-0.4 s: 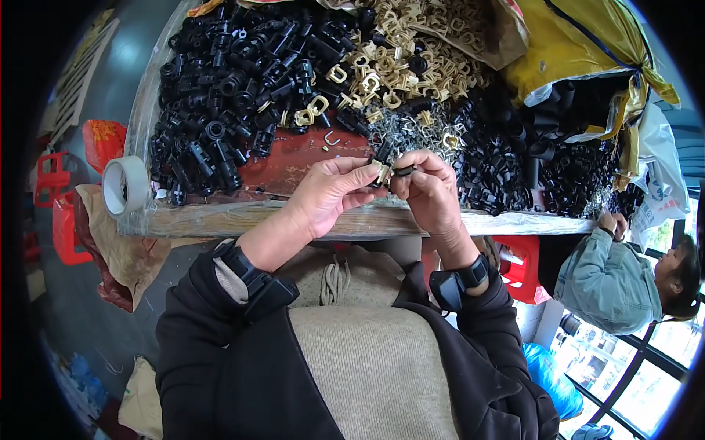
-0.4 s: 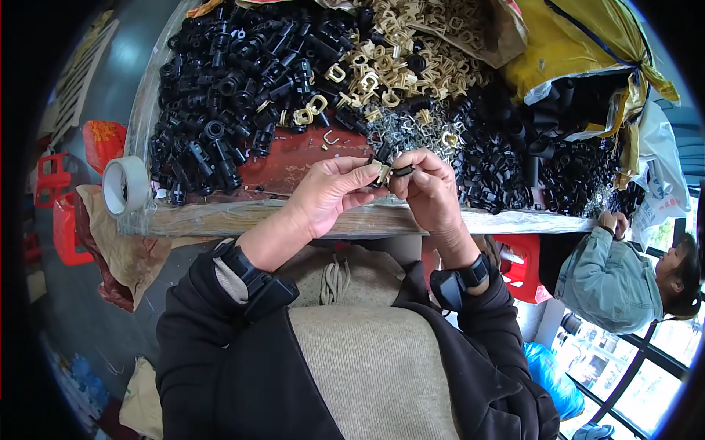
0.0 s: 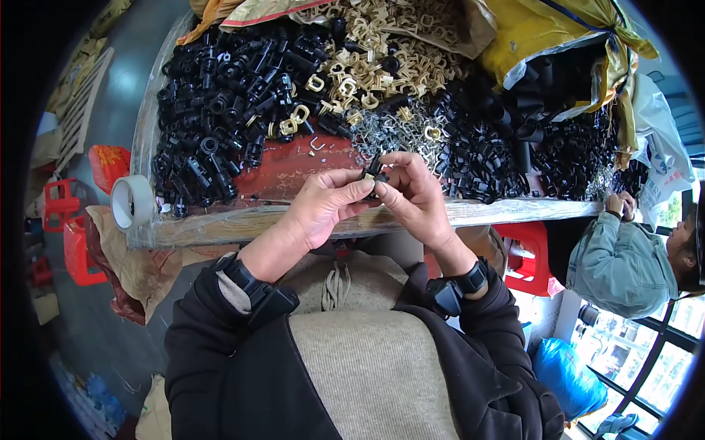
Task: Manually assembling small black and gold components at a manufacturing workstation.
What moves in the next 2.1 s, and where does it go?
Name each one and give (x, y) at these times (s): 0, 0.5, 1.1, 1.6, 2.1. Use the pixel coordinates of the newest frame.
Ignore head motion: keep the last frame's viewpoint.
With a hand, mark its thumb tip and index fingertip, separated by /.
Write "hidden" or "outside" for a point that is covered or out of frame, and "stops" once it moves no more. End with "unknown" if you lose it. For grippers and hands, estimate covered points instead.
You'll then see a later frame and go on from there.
black and gold plastic valve assembly: (372, 179) (366, 183) (318, 187) (187, 283) (192, 280)
black plastic sleeve: hidden hidden hidden (517, 88) (492, 101)
left hand: (365, 181)/(372, 177) (364, 184)/(375, 181) (307, 196)/(318, 192) (182, 292)/(189, 277) (187, 288)/(192, 273)
right hand: (378, 186)/(380, 165) (371, 191)/(372, 168) (487, 128)/(498, 109) (502, 92)/(517, 74) (497, 95)/(492, 85)

